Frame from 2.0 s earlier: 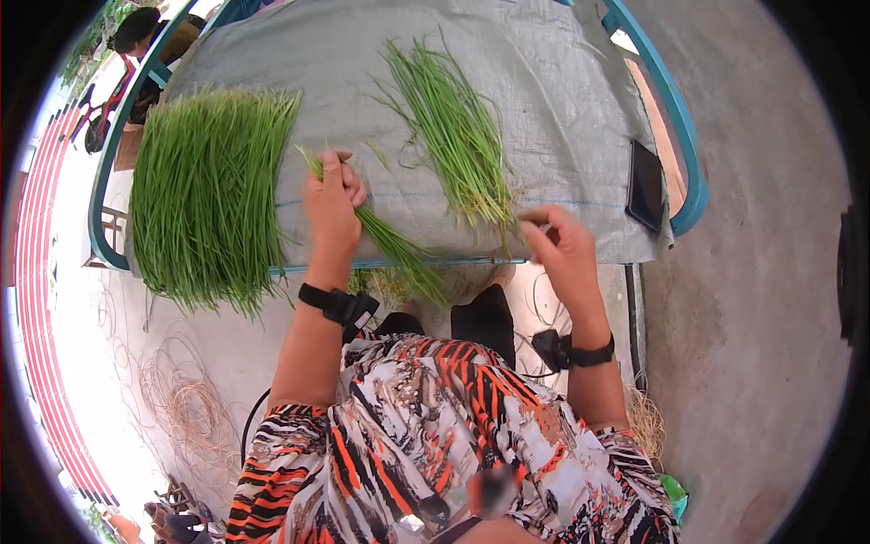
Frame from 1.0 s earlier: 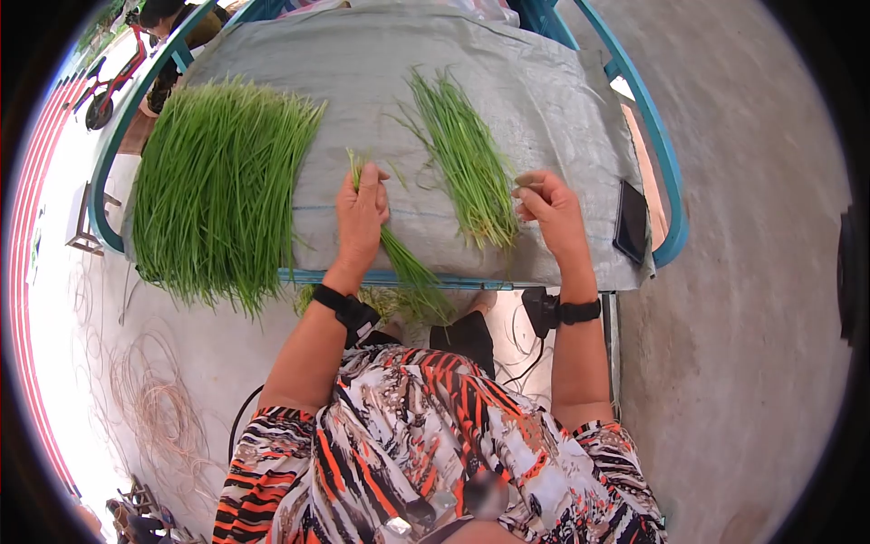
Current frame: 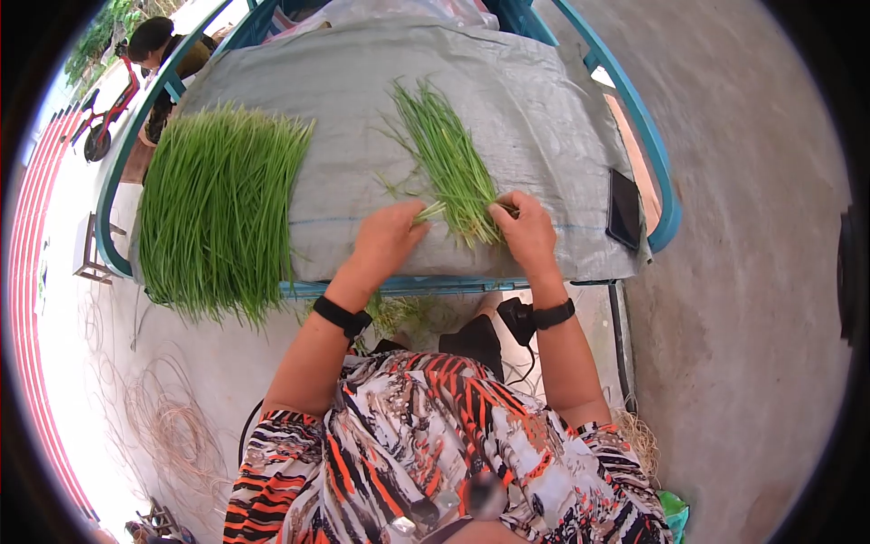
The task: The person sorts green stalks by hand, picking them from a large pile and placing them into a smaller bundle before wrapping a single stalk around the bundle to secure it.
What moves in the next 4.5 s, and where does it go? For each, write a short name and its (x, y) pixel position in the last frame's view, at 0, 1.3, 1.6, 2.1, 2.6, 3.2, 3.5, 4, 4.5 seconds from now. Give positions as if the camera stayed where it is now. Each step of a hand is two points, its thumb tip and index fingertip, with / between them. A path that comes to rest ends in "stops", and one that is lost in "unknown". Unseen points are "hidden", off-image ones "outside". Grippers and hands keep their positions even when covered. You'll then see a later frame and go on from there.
small bundle of green stalks: (394, 231) (422, 248) (413, 249) (371, 231) (363, 240) (368, 241) stops
single green stalk: (442, 203) (427, 201) (425, 201) (419, 186) (408, 230) (423, 235) (420, 231) (410, 216) (406, 215)
left hand: (427, 226)/(423, 211) (468, 236)/(491, 204) (451, 232)/(472, 209) (358, 154)/(380, 160) (330, 169)/(347, 170) (341, 173)/(357, 175) (337, 173)/(355, 173) (343, 169)/(360, 170) (345, 171)/(360, 172)
right hand: (497, 208)/(501, 209) (500, 231)/(500, 225) (516, 228)/(523, 207) (493, 227)/(490, 222) (480, 279)/(473, 289) (514, 275)/(502, 288) (533, 274)/(520, 285) (453, 268)/(458, 253) (454, 269)/(459, 265)

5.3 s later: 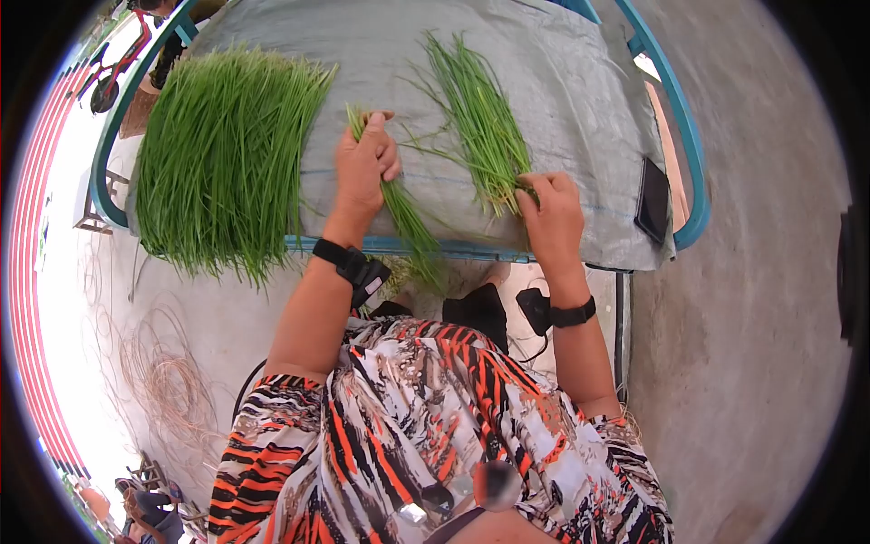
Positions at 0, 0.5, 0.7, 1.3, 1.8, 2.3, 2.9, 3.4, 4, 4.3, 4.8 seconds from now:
small bundle of green stalks: (394, 197) (411, 216) (443, 231) (430, 217) (417, 199) (389, 185) (388, 184) (394, 184) (395, 187) (450, 222) (440, 236)
single green stalk: hidden (477, 161) (466, 160) (469, 196) (455, 199) hidden hidden hidden hidden hidden hidden
single green stalk: hidden hidden hidden hidden hidden hidden hidden (537, 135) (535, 127) (520, 119) (520, 163)
left hand: (377, 116)/(391, 118) (429, 135)/(434, 123) (485, 207)/(507, 186) (467, 166)/(487, 173) (404, 131)/(424, 138) (342, 113)/(358, 113) (348, 110)/(364, 115) (355, 108)/(372, 110) (378, 111)/(396, 111) (500, 195)/(520, 160) (488, 236)/(508, 218)
right hand: (526, 191)/(528, 181) (527, 200)/(529, 197) (506, 210)/(509, 200) (529, 201)/(523, 186) (479, 234)/(468, 250) (553, 242)/(541, 254) (532, 172)/(538, 171) (577, 160)/(566, 155) (563, 168)/(559, 153) (531, 194)/(530, 189) (552, 227)/(556, 226)

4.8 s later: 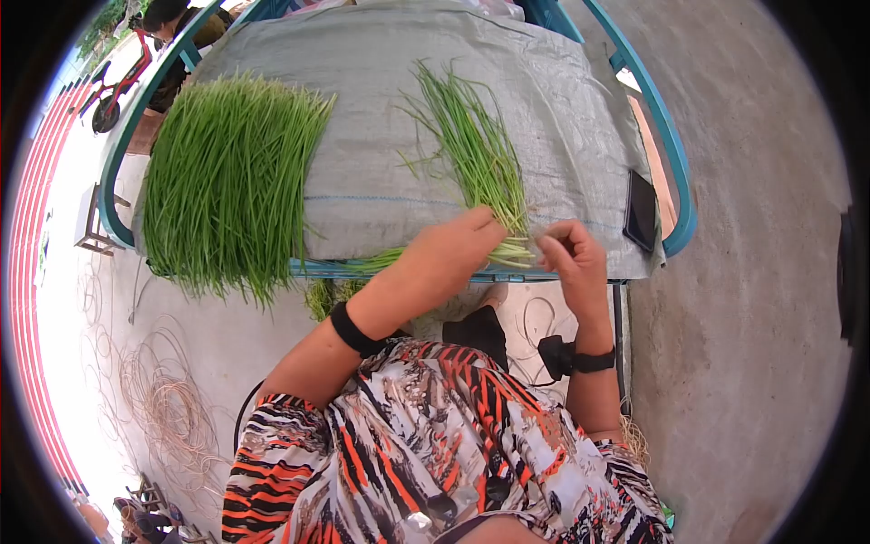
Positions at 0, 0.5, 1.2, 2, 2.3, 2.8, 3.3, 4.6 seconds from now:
small bundle of green stalks: (435, 256) (406, 232) (385, 204) (395, 205) (393, 206) (391, 204) (384, 201) (440, 176)
single green stalk: (507, 184) (458, 205) (448, 218) (436, 208) (433, 210) (430, 218) hidden hidden
left hand: (480, 253)/(499, 236) (410, 150)/(428, 154) (352, 139)/(365, 135) (370, 140)/(383, 137) (367, 141)/(380, 138) (365, 140)/(378, 138) (360, 141)/(372, 141) (461, 134)/(466, 142)
right hand: (541, 242)/(546, 241) (495, 251)/(484, 252) (517, 276)/(505, 290) (515, 279)/(511, 285) (494, 259)/(498, 244) (490, 283)/(494, 277) (536, 225)/(539, 227) (570, 217)/(570, 218)

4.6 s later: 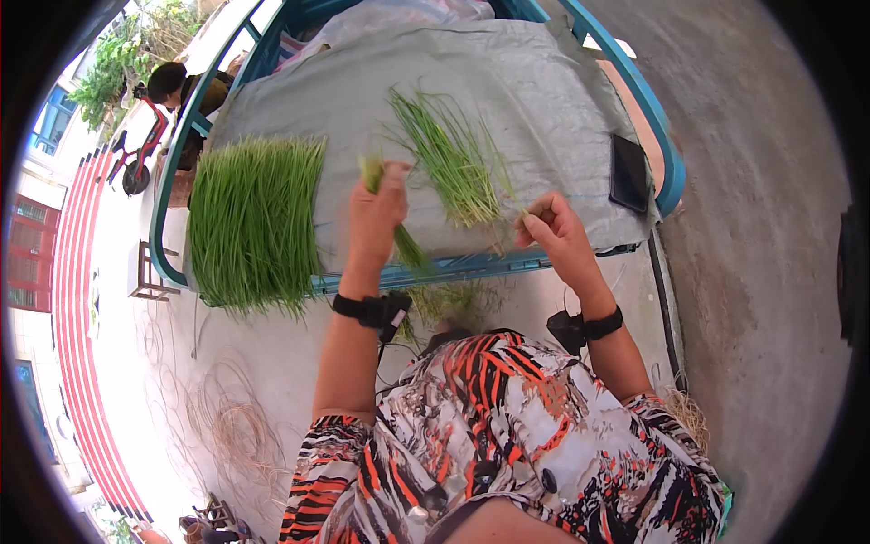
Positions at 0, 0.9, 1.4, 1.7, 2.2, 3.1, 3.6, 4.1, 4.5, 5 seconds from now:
small bundle of green stalks: (390, 218) (408, 238) (419, 243) (395, 231) (383, 236) (361, 237) (367, 247) (411, 260) (425, 262) (427, 267)
single green stalk: (500, 163) (481, 184) (481, 216) (451, 209) (406, 199) (380, 202) hidden hidden hidden hidden
single green stalk: hidden hidden hidden hidden hidden hidden hidden (515, 207) (498, 241) (501, 243)
left hand: (397, 173)/(408, 175) (444, 222)/(450, 206) (443, 229)/(462, 210) (429, 187)/(439, 186) (334, 175)/(348, 172) (302, 192)/(310, 189) (337, 191)/(349, 186) (441, 225)/(444, 216) (474, 239)/(484, 219) (476, 248)/(475, 238)
right hand: (529, 220)/(531, 218) (510, 254)/(510, 239) (510, 214)/(508, 221) (503, 203)/(497, 180) (482, 220)/(478, 243) (525, 243)/(518, 250) (531, 217)/(535, 209) (557, 219)/(548, 216) (525, 257)/(523, 249) (512, 256)/(512, 229)

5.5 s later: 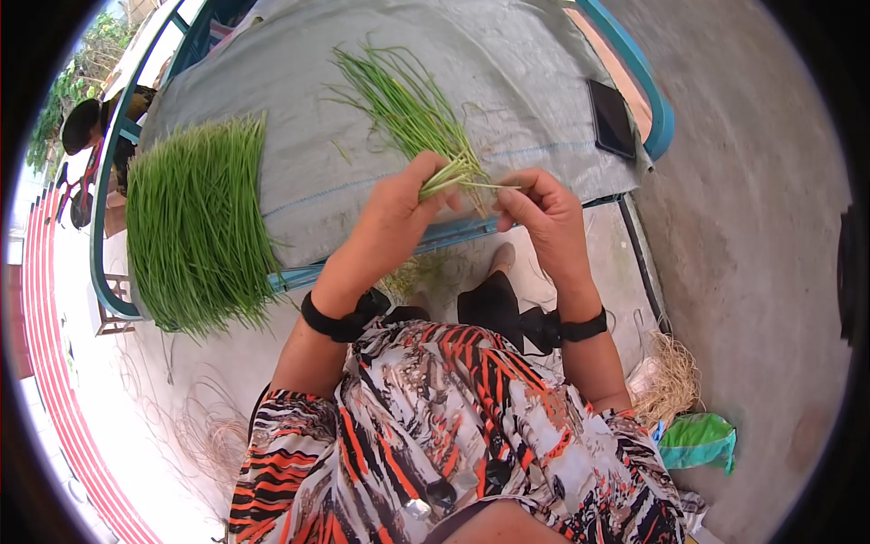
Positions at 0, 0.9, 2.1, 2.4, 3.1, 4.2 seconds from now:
small bundle of green stalks: (401, 218) (382, 218) (368, 219) (344, 219) (320, 224) (339, 226)
single green stalk: (483, 186) (456, 175) (444, 199) (427, 181) (450, 176) (506, 188)
left hand: (453, 187)/(451, 188) (434, 181)/(433, 184) (420, 201)/(423, 191) (398, 188)/(398, 186) (363, 187)/(362, 191) (368, 161)/(390, 161)
right hand: (504, 194)/(500, 188) (509, 200)/(516, 174) (478, 217)/(474, 202) (523, 204)/(516, 209) (567, 166)/(545, 158) (613, 157)/(587, 148)

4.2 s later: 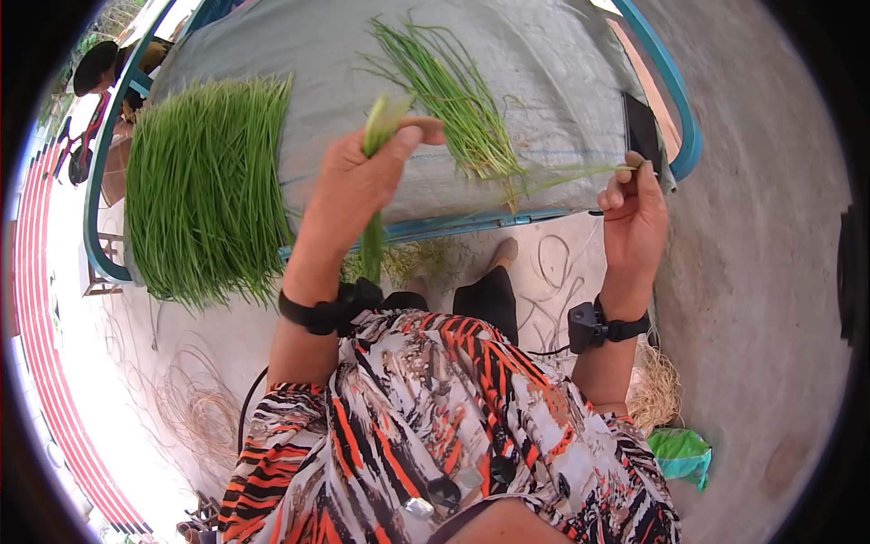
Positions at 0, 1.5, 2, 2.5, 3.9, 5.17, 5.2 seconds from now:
small bundle of green stalks: (372, 197) (372, 197) (360, 184) (360, 176) (376, 196) (413, 194) (413, 195)
single green stalk: (544, 180) (427, 182) (413, 176) hidden hidden hidden hidden
single green stalk: hidden hidden hidden hidden (508, 116) (492, 151) (492, 153)
left hand: (416, 132)/(435, 135) (348, 111)/(368, 100) (327, 109)/(344, 100) (310, 111)/(329, 104) (367, 109)/(384, 111) (471, 166)/(468, 160) (470, 166)/(467, 159)
right hand: (654, 169)/(629, 155) (479, 190)/(428, 209) (477, 229)/(476, 255) (528, 228)/(527, 222) (580, 149)/(565, 145) (537, 179)/(532, 171) (538, 181)/(533, 172)

